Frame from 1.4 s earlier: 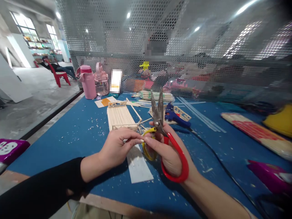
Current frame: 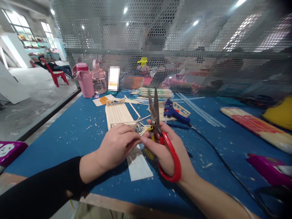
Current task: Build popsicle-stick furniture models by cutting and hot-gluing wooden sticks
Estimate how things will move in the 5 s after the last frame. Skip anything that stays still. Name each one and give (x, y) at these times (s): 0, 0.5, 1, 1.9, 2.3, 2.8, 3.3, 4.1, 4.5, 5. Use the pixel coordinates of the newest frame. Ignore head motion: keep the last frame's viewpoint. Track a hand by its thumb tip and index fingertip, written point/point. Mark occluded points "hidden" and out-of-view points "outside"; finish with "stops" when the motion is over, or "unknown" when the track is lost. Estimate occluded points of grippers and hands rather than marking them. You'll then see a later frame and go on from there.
scissors with red and yellow handles: (158, 133) (158, 134) (156, 141) (151, 138) (150, 140) stops
short wooden stick piece: (140, 139) (140, 139) (143, 142) (136, 134) hidden hidden hidden hidden hidden hidden
left hand: (142, 139)/(140, 139) (140, 136)/(139, 140) (148, 140)/(143, 149) (139, 132)/(138, 132) (137, 135)/(138, 137) (137, 133)/(140, 137) (140, 131)/(142, 135) (140, 131)/(138, 133) (138, 131)/(136, 135) (137, 130)/(135, 135)
right hand: (140, 135)/(146, 123) (141, 136)/(147, 121) (144, 141)/(145, 124) (133, 153)/(139, 128) (133, 157)/(137, 129) (134, 162)/(137, 129) (136, 164)/(138, 131) (136, 162)/(139, 133) (137, 170)/(139, 133) (136, 161)/(138, 133)

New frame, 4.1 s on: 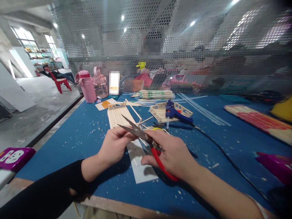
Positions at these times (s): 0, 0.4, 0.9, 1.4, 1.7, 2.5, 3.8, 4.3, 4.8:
scissors with red and yellow handles: (153, 143) (153, 144) (152, 144) (153, 147) (154, 147) (166, 141) (150, 141) stops
short wooden stick piece: hidden hidden hidden hidden hidden (144, 145) (137, 138) (138, 139) (139, 141)
left hand: (141, 133)/(140, 135) (140, 134)/(138, 138) (138, 132)/(137, 137) (141, 138)/(138, 144) (138, 138)/(138, 143) (148, 143)/(142, 154) (139, 133)/(137, 132) (142, 134)/(140, 135) (140, 136)/(140, 133)
right hand: (139, 164)/(141, 136) (140, 171)/(141, 135) (139, 163)/(140, 135) (139, 170)/(141, 138) (141, 169)/(142, 140) (147, 143)/(148, 133) (136, 152)/(140, 130) (136, 153)/(140, 132) (136, 155)/(140, 132)

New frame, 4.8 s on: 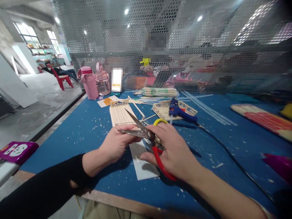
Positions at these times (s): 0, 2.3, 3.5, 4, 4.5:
scissors with red and yellow handles: (155, 140) hidden (218, 158) stops
wooden stick bed model: (123, 114) (123, 114) (128, 118) (131, 121) (133, 121)
short wooden stick piece: (142, 138) hidden (140, 123) hidden hidden
left hand: (144, 133)/(144, 131) (154, 158)/(153, 167) (137, 132)/(139, 113) (134, 124)/(131, 126) (135, 120)/(133, 116)

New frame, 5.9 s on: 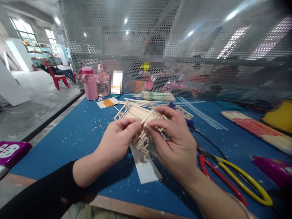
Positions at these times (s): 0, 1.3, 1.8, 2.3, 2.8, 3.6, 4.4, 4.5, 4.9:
wooden stick bed model: (141, 119) (141, 123) (156, 119) (152, 120) stops
short wooden stick piece: (143, 122) hidden hidden (152, 127) (152, 128) hidden (154, 126) stops
left hand: (143, 123)/(144, 126) (155, 145)/(154, 123) (157, 124)/(152, 120) (158, 131)/(155, 127) (155, 132)/(154, 131) (152, 132)/(156, 132) (155, 128)/(154, 136) (154, 128)/(153, 136) (154, 126)/(153, 135)
right hand: (148, 126)/(145, 125) (152, 129)/(150, 128) (158, 118)/(157, 118) (157, 126)/(153, 125) (155, 125)/(152, 123) (158, 128)/(147, 125) (159, 126)/(155, 123) (159, 126)/(154, 123) (160, 125)/(155, 121)

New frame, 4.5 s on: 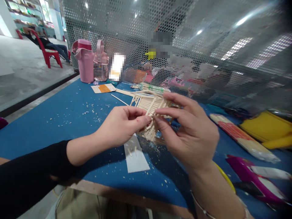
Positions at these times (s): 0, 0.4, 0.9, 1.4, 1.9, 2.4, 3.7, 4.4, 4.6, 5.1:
wooden stick bed model: (151, 110) (150, 110) (151, 109) (151, 108) (151, 108) (151, 108) (151, 108) (125, 101) (127, 102) (123, 101)
short wooden stick piece: (152, 116) (152, 115) (146, 108) (147, 110) (147, 110) (147, 110) hidden hidden hidden hidden
left hand: (152, 118)/(150, 126) (152, 115)/(150, 124) (146, 106)/(147, 113) (155, 111)/(149, 115) (150, 110)/(149, 114) (149, 109)/(149, 113) (150, 110)/(150, 113) (124, 104)/(124, 111) (128, 102)/(131, 105) (129, 142)/(125, 143)
right hand: (158, 116)/(154, 112) (160, 114)/(156, 109) (163, 111)/(164, 105) (151, 114)/(147, 108) (152, 113)/(147, 108) (152, 113)/(149, 107) (171, 107)/(165, 105) (147, 121)/(149, 127) (139, 132)/(140, 137) (139, 134)/(140, 139)

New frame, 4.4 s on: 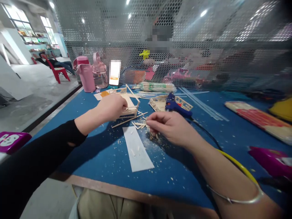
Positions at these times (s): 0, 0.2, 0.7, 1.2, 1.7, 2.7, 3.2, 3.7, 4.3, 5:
left hand: (123, 108)/(124, 114) (126, 106)/(129, 107) (133, 144)/(130, 145) (132, 144)/(129, 143) (132, 144)/(129, 144) (133, 144)/(130, 143) (136, 128)/(137, 128) (135, 128)/(136, 129) (135, 129)/(139, 129) (134, 142)/(137, 117)
right hand: (145, 121)/(148, 126) (140, 133)/(143, 138) (141, 135)/(143, 139) (140, 133)/(141, 138) (139, 131)/(141, 136) (137, 126)/(139, 131) (132, 124)/(138, 133) (133, 126)/(136, 132) (136, 128)/(137, 132) (139, 132)/(135, 135)

